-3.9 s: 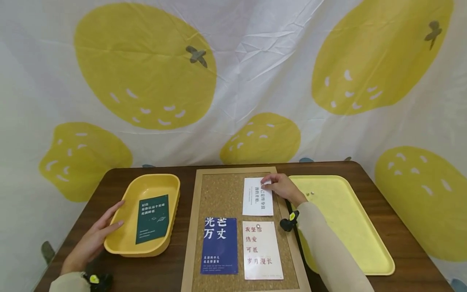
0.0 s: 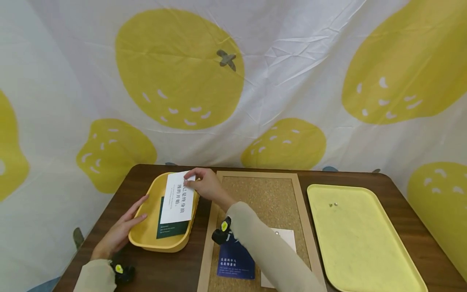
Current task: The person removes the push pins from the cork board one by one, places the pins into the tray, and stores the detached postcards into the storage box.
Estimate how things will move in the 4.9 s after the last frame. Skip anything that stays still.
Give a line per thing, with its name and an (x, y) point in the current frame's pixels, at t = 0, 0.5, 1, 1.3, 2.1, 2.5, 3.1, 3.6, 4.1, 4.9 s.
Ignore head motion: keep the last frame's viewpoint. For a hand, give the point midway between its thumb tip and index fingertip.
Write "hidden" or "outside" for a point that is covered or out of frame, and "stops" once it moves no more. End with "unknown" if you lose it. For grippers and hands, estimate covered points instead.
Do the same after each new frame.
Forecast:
white postcard with black text: hidden (172, 203) (172, 208) (171, 209) (173, 211) (172, 212) (166, 222) stops

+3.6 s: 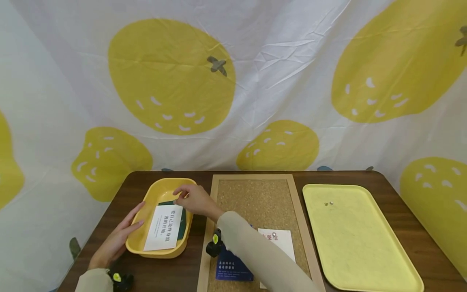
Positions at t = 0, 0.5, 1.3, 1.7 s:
right hand: (180, 196) (191, 190) (215, 191) (224, 193)

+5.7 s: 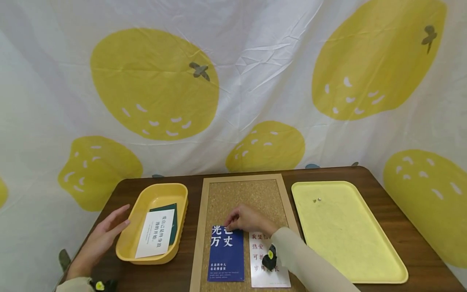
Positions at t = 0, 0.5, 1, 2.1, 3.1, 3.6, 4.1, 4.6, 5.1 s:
left hand: (140, 207) (151, 203) (170, 209) (212, 233) (231, 258) unknown

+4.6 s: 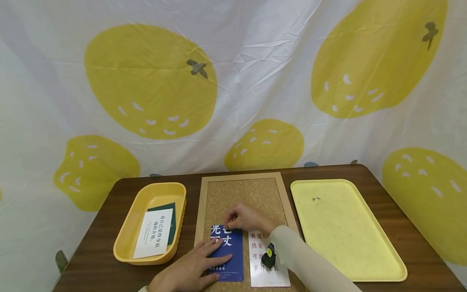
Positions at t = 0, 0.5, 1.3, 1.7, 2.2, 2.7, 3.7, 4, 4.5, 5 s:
small metal push pin: (225, 225) (225, 225) (225, 225) (225, 223) (225, 223) (229, 220) (262, 207) (276, 205) (292, 208) (303, 211)
right hand: (229, 221) (228, 221) (229, 220) (229, 220) (229, 219) (231, 217) (265, 205) (277, 204) (293, 204) (302, 206)

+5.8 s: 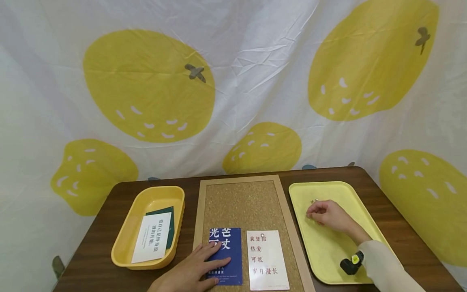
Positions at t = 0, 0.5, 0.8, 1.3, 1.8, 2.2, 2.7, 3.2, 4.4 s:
right hand: (306, 211) (306, 212) (306, 212) (307, 210) (305, 209) (299, 208) (290, 209) (280, 209) (250, 216)

